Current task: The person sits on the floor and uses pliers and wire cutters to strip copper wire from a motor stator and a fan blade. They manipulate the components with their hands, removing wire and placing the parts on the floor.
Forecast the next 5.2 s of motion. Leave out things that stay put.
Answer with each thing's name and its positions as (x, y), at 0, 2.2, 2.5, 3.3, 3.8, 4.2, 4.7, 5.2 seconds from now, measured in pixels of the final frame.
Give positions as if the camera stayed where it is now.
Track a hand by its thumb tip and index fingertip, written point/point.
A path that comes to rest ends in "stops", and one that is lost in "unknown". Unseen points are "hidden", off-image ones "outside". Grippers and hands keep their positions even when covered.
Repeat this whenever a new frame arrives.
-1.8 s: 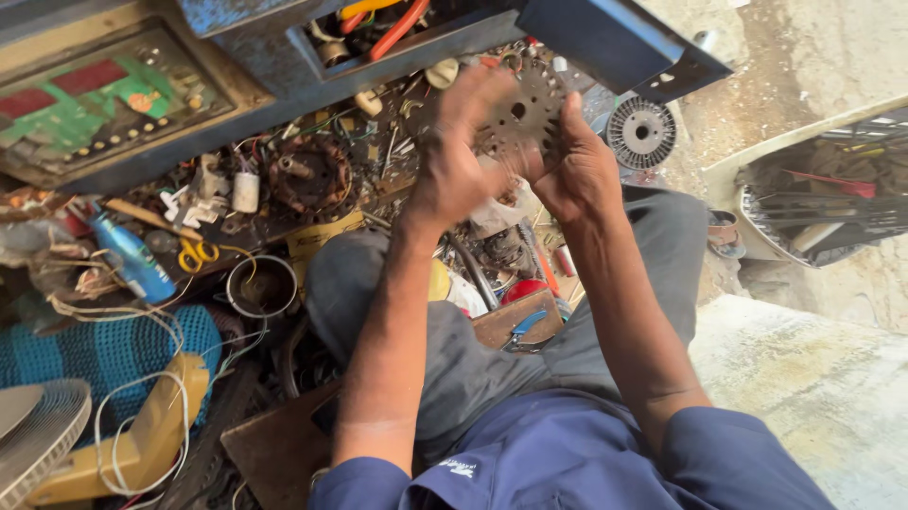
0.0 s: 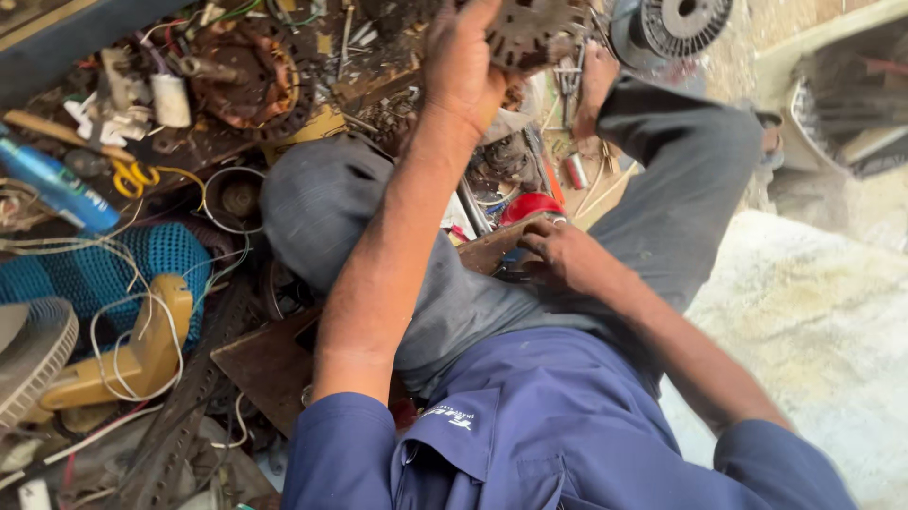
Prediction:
round slotted metal stator: (532, 25) outside outside outside outside outside outside outside
orange-handled pliers: hidden hidden hidden (540, 144) (560, 154) (580, 153) (586, 158) (575, 110)

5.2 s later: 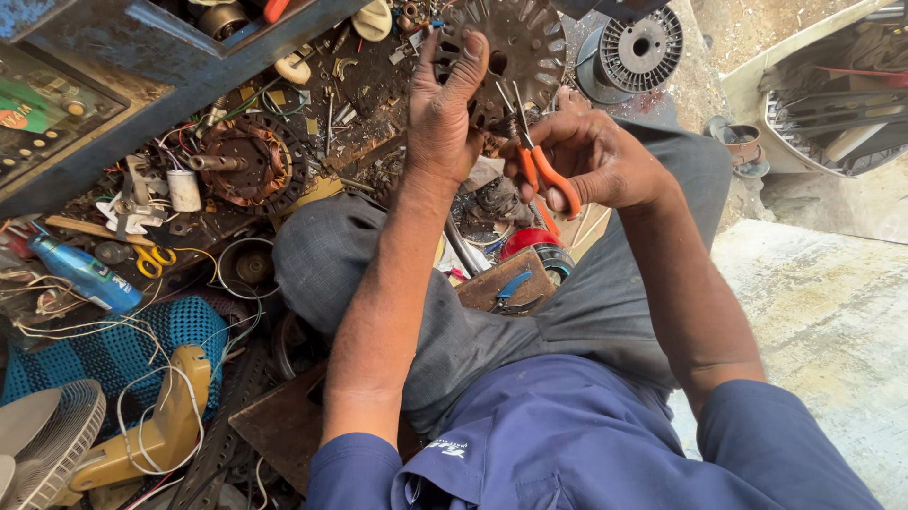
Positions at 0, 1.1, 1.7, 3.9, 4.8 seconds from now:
round slotted metal stator: (499, 60) (501, 68) (502, 73) (453, 47) (484, 60)
left hand: (470, 56)/(460, 21) (484, 58)/(479, 32) (490, 64)/(485, 37) (426, 36)/(421, 32) (475, 42)/(473, 24)
right hand: (563, 206)/(520, 147) (538, 198)/(508, 158) (545, 204)/(510, 162) unknown

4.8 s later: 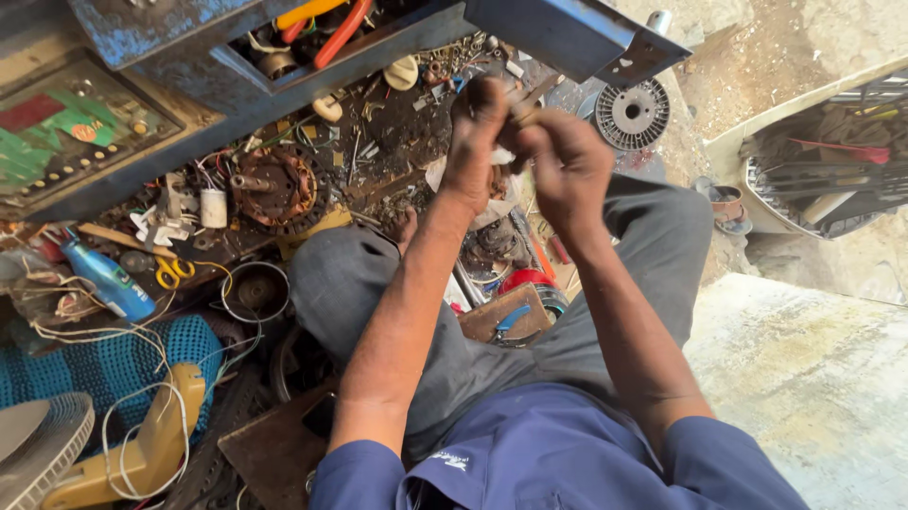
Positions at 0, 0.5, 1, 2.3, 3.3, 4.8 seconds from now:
round slotted metal stator: (499, 113) (482, 113) (470, 111) (475, 111) (491, 121) (492, 123)
blue-grey-handled long-nose pliers: hidden hidden hidden (554, 203) (547, 184) (543, 168)
left hand: (493, 98)/(490, 83) (424, 84)/(479, 58) (401, 84)/(466, 42) (410, 87)/(481, 66) (472, 113)/(503, 78) (479, 88)/(477, 80)

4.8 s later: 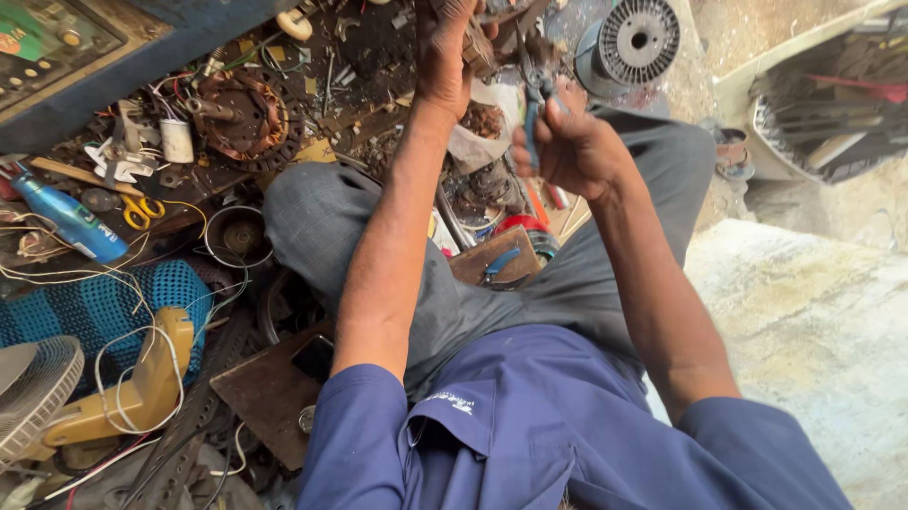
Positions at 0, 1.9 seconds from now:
blue-grey-handled long-nose pliers: (535, 96) (513, 110)
left hand: outside (440, 18)/(448, 7)
right hand: (555, 104)/(543, 132) (531, 160)/(503, 156)

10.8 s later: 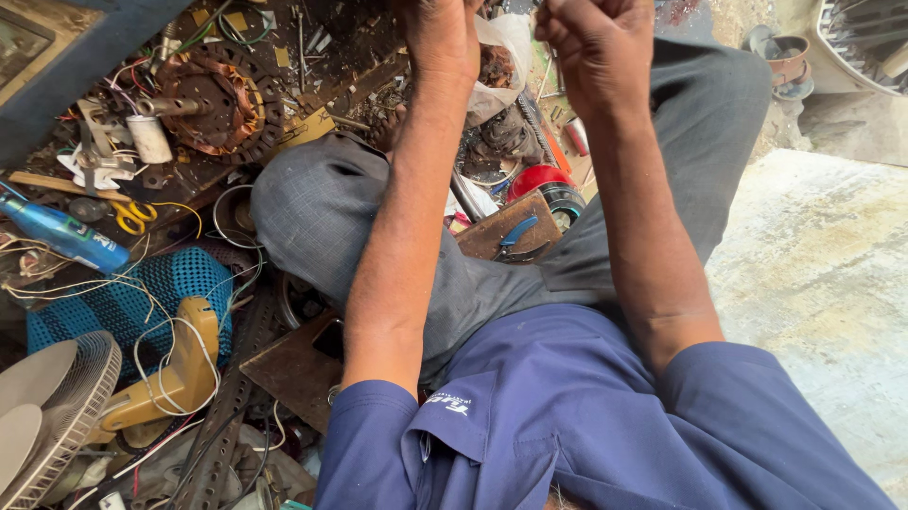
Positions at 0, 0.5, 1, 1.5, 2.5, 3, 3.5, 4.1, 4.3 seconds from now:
round slotted metal stator: hidden hidden hidden outside hidden (438, 15) (446, 15) outside outside
right hand: outside (477, 34)/(478, 35) (518, 17)/outside (487, 47)/(490, 39) (478, 35)/(476, 33) (474, 87)/(474, 78) (476, 112)/(470, 83) (475, 49)/(485, 31) (472, 68)/(494, 19)

